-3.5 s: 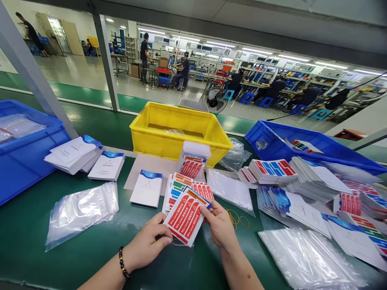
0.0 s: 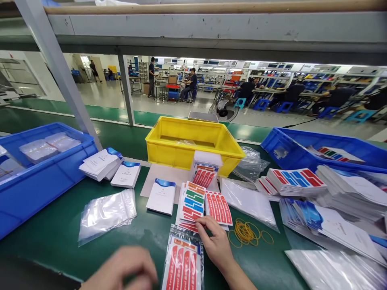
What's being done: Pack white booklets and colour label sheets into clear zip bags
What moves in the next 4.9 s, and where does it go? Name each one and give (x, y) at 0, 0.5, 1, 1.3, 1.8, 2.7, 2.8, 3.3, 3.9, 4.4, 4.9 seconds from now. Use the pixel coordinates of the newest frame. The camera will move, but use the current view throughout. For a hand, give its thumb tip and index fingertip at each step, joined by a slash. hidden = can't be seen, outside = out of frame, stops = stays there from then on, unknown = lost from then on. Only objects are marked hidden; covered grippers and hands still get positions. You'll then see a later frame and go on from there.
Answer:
clear zip bag: hidden (109, 212) (175, 250) (165, 250) (181, 249) (182, 258) (181, 261) (172, 260) (209, 250) stops
white booklet with blue top: (161, 197) (161, 197) (161, 197) (161, 197) (161, 197) (161, 197) (161, 197) (160, 196) (164, 229) (180, 246) (192, 248)
right hand: (198, 223)/(195, 226) (196, 224)/(193, 227) (181, 249)/(173, 226) (179, 252)/(173, 232) (188, 237)/(191, 249) (186, 240)/(190, 250) (181, 225)/(177, 230) (165, 214)/(162, 208) (182, 225)/(178, 227) (202, 190)/(202, 190) (200, 182)/(197, 185)

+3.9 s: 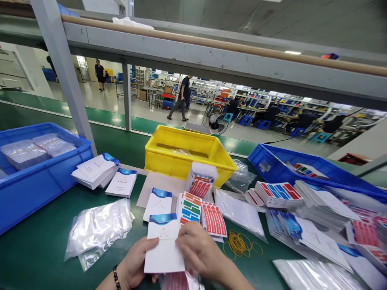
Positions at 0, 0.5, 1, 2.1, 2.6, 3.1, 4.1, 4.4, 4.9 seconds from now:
white booklet with blue top: (164, 242) (182, 261) (194, 263) (188, 260) (175, 235) hidden hidden hidden hidden
multicolour label sheet: (190, 210) (190, 213) (189, 209) (197, 197) (188, 258) (187, 259) (185, 255) (182, 251) (179, 222)
red label sheet: (213, 219) (213, 219) (213, 219) (213, 219) (213, 219) (212, 217) (213, 217) (208, 220) (181, 245)
left hand: (160, 233)/(169, 244) (178, 270)/(190, 267) (192, 276)/(201, 270) (186, 252)/(191, 258) (183, 235)/(188, 248) (187, 240)/(187, 251) (184, 237)/(185, 246) (180, 235)/(184, 239) (176, 230)/(182, 236)
right hand: (183, 238)/(179, 240) (200, 200)/(199, 201) (198, 192)/(195, 195) (212, 192)/(210, 196) (194, 228)/(198, 233) (221, 213)/(219, 216) (219, 228)/(213, 228) (215, 234)/(207, 228) (181, 267)/(176, 269)

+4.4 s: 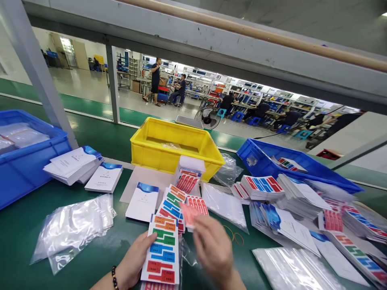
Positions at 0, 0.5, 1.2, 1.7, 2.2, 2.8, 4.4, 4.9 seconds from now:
clear zip bag: (187, 259) (176, 265) (163, 272) (162, 275) (162, 272) (162, 273) (169, 281) (169, 281)
multicolour label sheet: (162, 249) (160, 219) (195, 201) (180, 214) (162, 229) (164, 257) hidden hidden
red label sheet: (190, 216) (162, 243) (181, 217) (176, 228) (162, 264) (159, 284) (162, 280) (162, 280)
left hand: (161, 232)/(165, 236) (157, 228)/(163, 234) (158, 256)/(162, 262) (161, 249)/(165, 255) (164, 243)/(163, 250) (164, 241)/(160, 243) unknown
right hand: (196, 230)/(189, 225) (159, 266)/(155, 268) (196, 212)/(195, 208) (187, 219)/(187, 218) (169, 245)/(167, 234) (171, 249)/(166, 240) (178, 229)/(176, 236) (177, 229)/(175, 238)

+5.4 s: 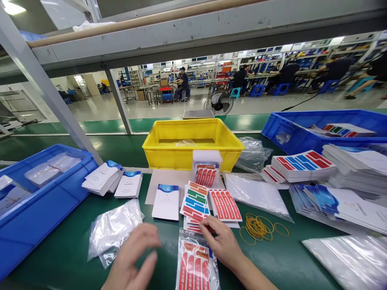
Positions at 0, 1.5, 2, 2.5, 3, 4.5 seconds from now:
clear zip bag: hidden (168, 242) (185, 242) (194, 260) (193, 271) (220, 264)
white booklet with blue top: (166, 202) (166, 202) (166, 202) (166, 202) (165, 202) (176, 224)
multicolour label sheet: (195, 201) (195, 201) (195, 201) (195, 201) (195, 201) (191, 250)
left hand: (152, 259)/(158, 248) (189, 237)/(185, 252) (186, 236)/(180, 248) (177, 248)/(180, 258) (185, 260)/(185, 272) (183, 233)/(193, 241)
right hand: (202, 224)/(202, 232) (190, 243)/(190, 252) (189, 248)/(187, 233) (195, 256)/(203, 264) (170, 222)/(162, 210) (199, 221)/(202, 228)

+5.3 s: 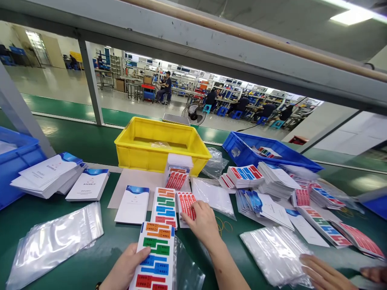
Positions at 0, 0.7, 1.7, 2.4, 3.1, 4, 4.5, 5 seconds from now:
clear zip bag: (189, 267) (189, 267) (189, 267) (189, 267) (189, 267) (156, 277) (154, 285) (152, 276)
white booklet with blue top: (143, 229) hidden hidden hidden hidden (192, 208) (178, 218) hidden
multicolour label sheet: (154, 258) (153, 261) (152, 261) (151, 260) (150, 255) (182, 192) (165, 212) (154, 262)
red label sheet: (187, 205) (187, 205) (189, 207) (191, 210) (179, 226) (170, 212) (163, 238) outside
left hand: (153, 245)/(153, 250) (154, 245)/(153, 250) (155, 246)/(152, 251) (155, 245)/(152, 251) (151, 237)/(154, 245) (152, 254)/(153, 264) (155, 253)/(155, 263) (152, 243)/(152, 244)
right hand: (183, 212)/(190, 211) (187, 212)/(190, 212) (189, 209)/(193, 218) (193, 209)/(200, 202) (185, 217)/(188, 226) (186, 208)/(186, 205) (174, 219)/(174, 218) (162, 257)/(158, 257)

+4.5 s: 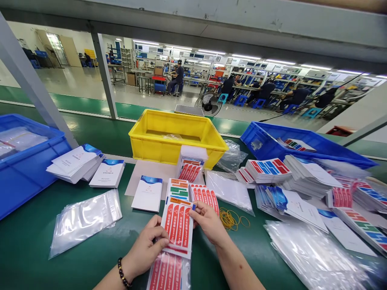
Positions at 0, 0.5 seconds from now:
clear zip bag: (170, 266) (168, 258)
multicolour label sheet: (179, 201) (169, 246)
red label sheet: (177, 226) (165, 270)
left hand: (169, 238)/(170, 246) (167, 228)/(167, 230)
right hand: (188, 209)/(187, 208) (177, 242)/(173, 242)

